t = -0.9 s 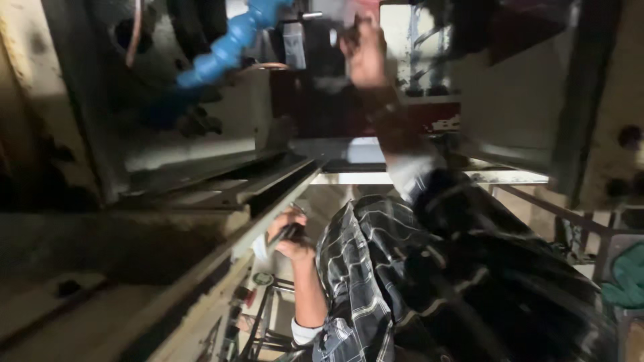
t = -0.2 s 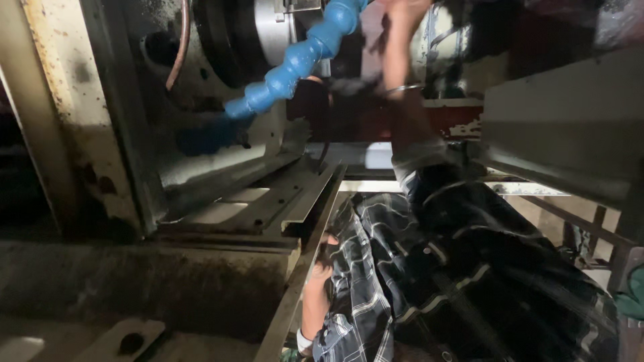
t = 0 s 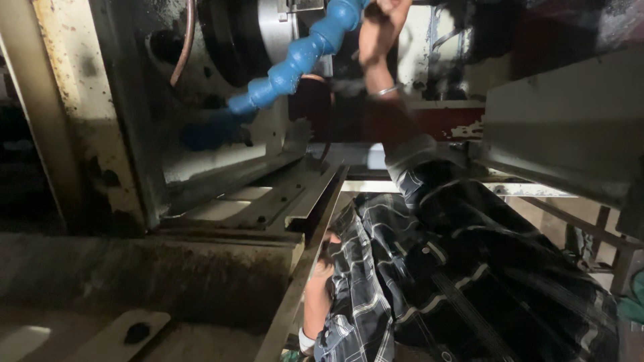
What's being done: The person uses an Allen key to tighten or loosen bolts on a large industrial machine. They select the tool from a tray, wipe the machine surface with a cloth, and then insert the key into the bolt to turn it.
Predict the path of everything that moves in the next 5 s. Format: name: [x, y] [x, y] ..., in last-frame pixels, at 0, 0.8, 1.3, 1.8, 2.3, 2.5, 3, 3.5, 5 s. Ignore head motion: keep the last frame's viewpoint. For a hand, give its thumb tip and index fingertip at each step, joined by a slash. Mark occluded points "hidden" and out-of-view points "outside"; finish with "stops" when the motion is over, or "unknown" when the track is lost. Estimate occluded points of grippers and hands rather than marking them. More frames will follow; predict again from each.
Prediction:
short steel rod: hidden hidden [404, 156] [434, 213] [453, 87] [435, 69] [400, 36] [480, 151] [497, 144]
short steel rod: hidden [319, 248] [362, 222] [429, 241] [505, 192] [518, 216] [533, 207] hidden hidden
short steel rod: hidden [358, 27] [313, 39] stops
left hand: [331, 279]/[333, 269] [324, 265]/[337, 252] [379, 217]/[368, 212] [454, 229]/[451, 202] [471, 85]/[483, 81] [440, 12]/[452, 16] [408, 44]/[408, 39] [472, 156]/[471, 147] [489, 144]/[484, 147]
right hand: outside [354, 48]/[373, 23] [397, 148]/[392, 149] [443, 258]/[446, 241] [493, 201]/[498, 190] [503, 222]/[509, 211] [520, 211]/[527, 199] [501, 47]/[501, 43] [502, 19]/[501, 9]

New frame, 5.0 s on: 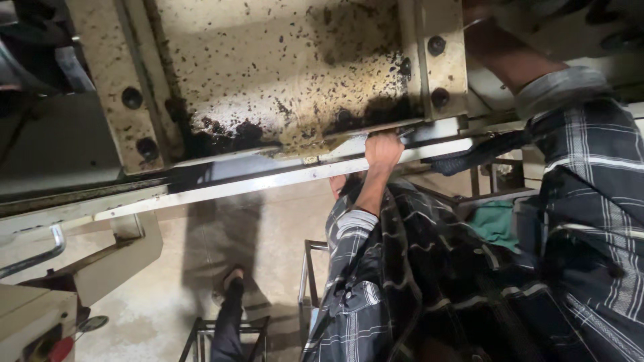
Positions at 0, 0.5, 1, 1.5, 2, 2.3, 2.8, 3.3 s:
short steel rod: [402, 137] [405, 134] [391, 129] [346, 201] [151, 291] outside outside hidden
left hand: [397, 137]/[392, 140] [400, 134]/[396, 133] [386, 137]/[381, 130] [340, 191]/[338, 187] [145, 299]/[130, 303] outside outside [9, 281]/[2, 280]
right hand: [407, 31]/[405, 23] [404, 29]/[402, 13] [402, 98]/[406, 76] [368, 207]/[377, 182] [394, 225]/[391, 211] [505, 214]/[529, 205] [494, 181]/[510, 173] [480, 217]/[487, 210]

